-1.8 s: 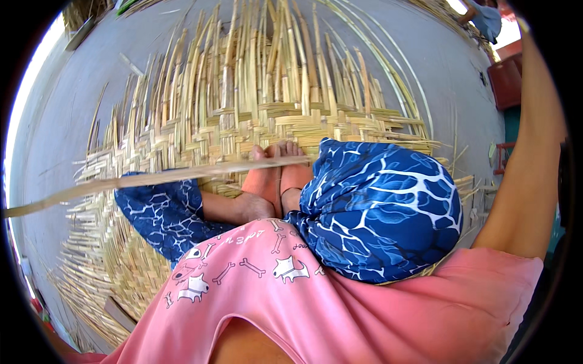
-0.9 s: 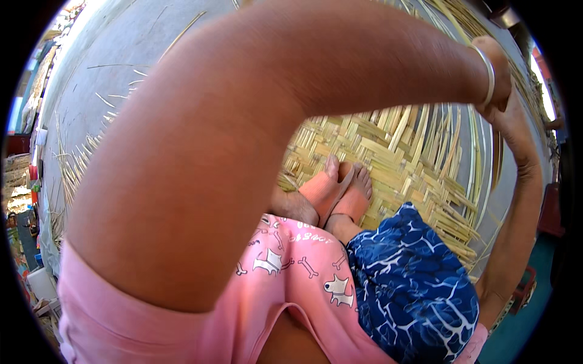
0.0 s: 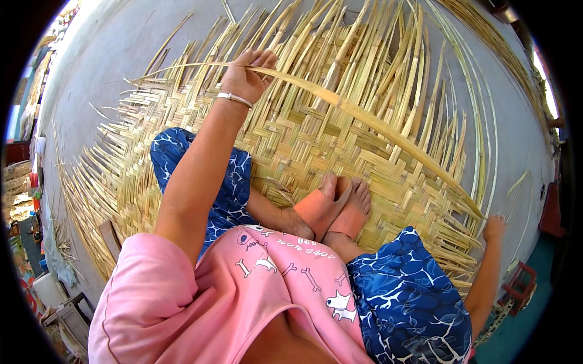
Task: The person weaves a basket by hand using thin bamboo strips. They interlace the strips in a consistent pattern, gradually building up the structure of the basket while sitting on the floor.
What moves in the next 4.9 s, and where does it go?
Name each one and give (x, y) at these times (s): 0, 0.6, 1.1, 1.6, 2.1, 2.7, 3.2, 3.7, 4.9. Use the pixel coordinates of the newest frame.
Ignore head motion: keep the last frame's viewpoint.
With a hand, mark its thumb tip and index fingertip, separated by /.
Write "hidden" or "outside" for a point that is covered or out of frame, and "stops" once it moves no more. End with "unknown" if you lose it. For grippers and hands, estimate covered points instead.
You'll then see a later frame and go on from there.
long flat bamboo strip: (351, 109) (299, 91) (294, 104) (394, 68) (402, 82) (402, 84) (379, 72) (379, 69) (380, 53)
left hand: (248, 48)/(261, 48) (330, 96)/(337, 98) (275, 84)/(281, 81) (289, 68)/(287, 66) (280, 71)/(275, 60) (301, 57)/(301, 70) (318, 61)/(323, 74) (344, 54)/(354, 73) (371, 79)/(362, 38)
right hand: (492, 223)/(492, 218) (369, 138)/(367, 147) (363, 150)/(363, 159) (389, 112)/(383, 114) (392, 123)/(387, 124) (393, 104)/(387, 105) (373, 89)/(367, 89) (374, 86)/(368, 88) (360, 114)/(360, 95)

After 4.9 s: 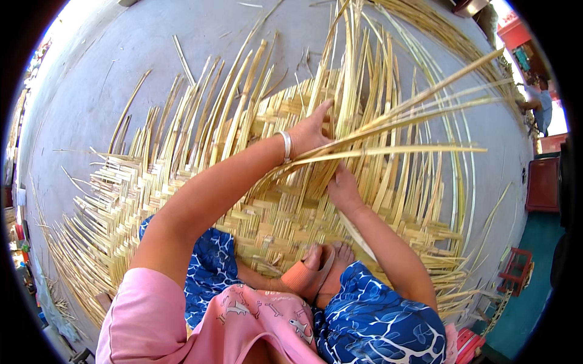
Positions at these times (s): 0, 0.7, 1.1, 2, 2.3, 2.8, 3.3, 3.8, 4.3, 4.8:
long flat bamboo strip: (347, 109) (304, 136) (294, 170) (245, 161) (244, 161) (239, 165) (243, 162) (219, 162) (251, 136) (249, 144)
left hand: (340, 150)/(329, 100) (276, 102)/(280, 103) (207, 146)/(206, 146) (197, 145)/(200, 146) (191, 147)/(195, 149) (169, 149)/(171, 150) (169, 146)/(178, 146) (162, 137)/(179, 136) (239, 134)/(231, 130) (241, 140)/(230, 134)
right hand: (331, 177)/(330, 157) (331, 171)/(333, 160) (340, 181)/(344, 184) (344, 186)/(351, 188) (347, 182)/(355, 188) (338, 184)/(348, 187) (332, 190)/(331, 181) (228, 167)/(239, 163) (243, 154)/(252, 159) (241, 156)/(248, 162)

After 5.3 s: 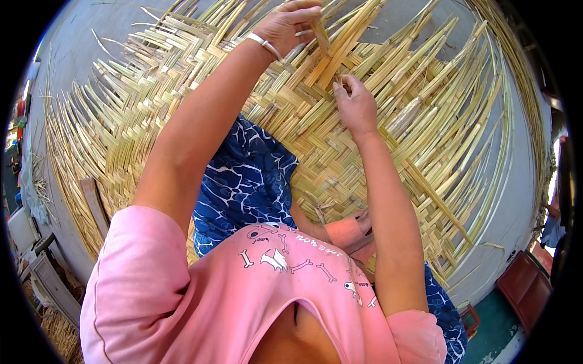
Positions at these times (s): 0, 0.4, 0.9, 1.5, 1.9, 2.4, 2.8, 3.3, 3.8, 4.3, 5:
long flat bamboo strip: (328, 56) (307, 68) (288, 56) (321, 42) (327, 42) (278, 23) (265, 40) (251, 24) (282, 10) (276, 13) (247, 31)
left hand: (317, 14)/(321, 10) (265, 38)/(269, 33) (239, 23)/(242, 19) (320, 31)/(308, 16) (326, 30)/(318, 27) outside (235, 17)/(237, 14) (231, 11)/(238, 6) (270, 24)/(261, 21) (258, 19)/(262, 18) (234, 21)/(234, 17)
right hand: (336, 85)/(340, 82) (340, 93)/(339, 85) (290, 62)/(301, 55) (306, 49)/(316, 54) (307, 56)/(316, 59) (303, 58)/(308, 55) (306, 66)/(307, 53) (254, 33)/(268, 37) (270, 26)/(280, 26) (268, 30)/(275, 30) (266, 36)/(269, 35)

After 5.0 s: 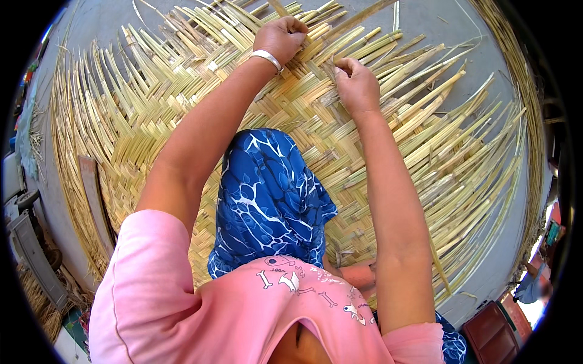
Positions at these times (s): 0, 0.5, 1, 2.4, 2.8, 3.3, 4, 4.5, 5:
long flat bamboo strip: (314, 53) (319, 59) (305, 49) (415, 228) (417, 248) (441, 292) (433, 258) (423, 252) (424, 246)
left hand: (303, 35)/(303, 31) (310, 29)/(311, 24) (283, 50)/(280, 35) (433, 203)/(435, 194) (426, 247)/(427, 241) (451, 305)/(450, 297) (456, 321)/(453, 316) (457, 329)/(451, 328) (454, 333)/(453, 327)
right hand: (336, 68)/(337, 66) (338, 73)/(334, 65) (330, 87)/(326, 80) (446, 279)/(446, 275) (436, 290)/(436, 289) (454, 329)/(457, 323) (457, 340)/(461, 333) (454, 353)/(459, 345) (454, 355)/(459, 346)

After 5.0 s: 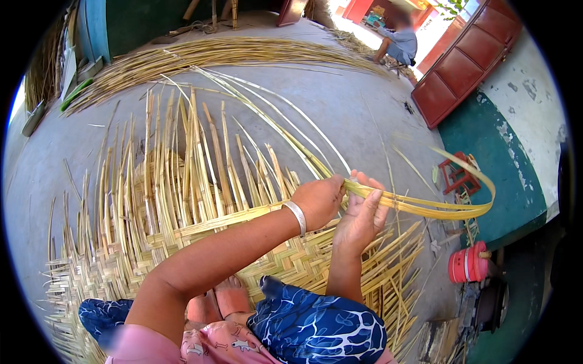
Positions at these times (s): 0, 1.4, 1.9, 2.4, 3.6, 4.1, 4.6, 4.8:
long flat bamboo strip: (237, 219) (229, 216) (229, 216) (237, 215) (206, 173) (244, 198) (247, 211) (258, 207)
shorter tapered bamboo strip: (442, 210) (141, 253) (173, 269) (210, 269) stops
right hand: (381, 193)/(370, 179) (282, 258)/(287, 258) (281, 259)/(286, 256) (238, 229)/(240, 229) (224, 161)/(219, 159) (246, 196)/(246, 191) (257, 211)/(254, 206) (274, 213)/(269, 209)

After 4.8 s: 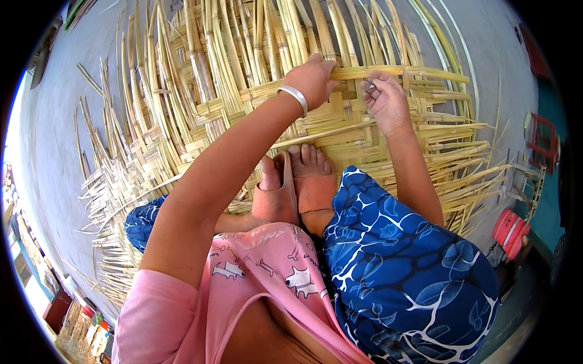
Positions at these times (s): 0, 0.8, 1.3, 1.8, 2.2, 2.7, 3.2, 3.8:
long flat bamboo strip: (351, 73) (322, 39) (324, 40) (352, 50) (356, 72) (361, 75) (386, 73) (353, 41)
left hand: (333, 82)/(329, 69) (332, 61)/(318, 68) (331, 63)/(320, 70) (334, 71)/(327, 66) (319, 69)/(319, 59) (324, 78)/(326, 76) (371, 75)/(360, 73) (359, 60)/(349, 59)
right hand: (378, 81)/(372, 75) (336, 44)/(339, 36) (335, 42)/(333, 40) (364, 45)/(358, 39) (372, 67)/(372, 63) (379, 72)/(376, 68) (427, 72)/(416, 75) (373, 53)/(379, 47)

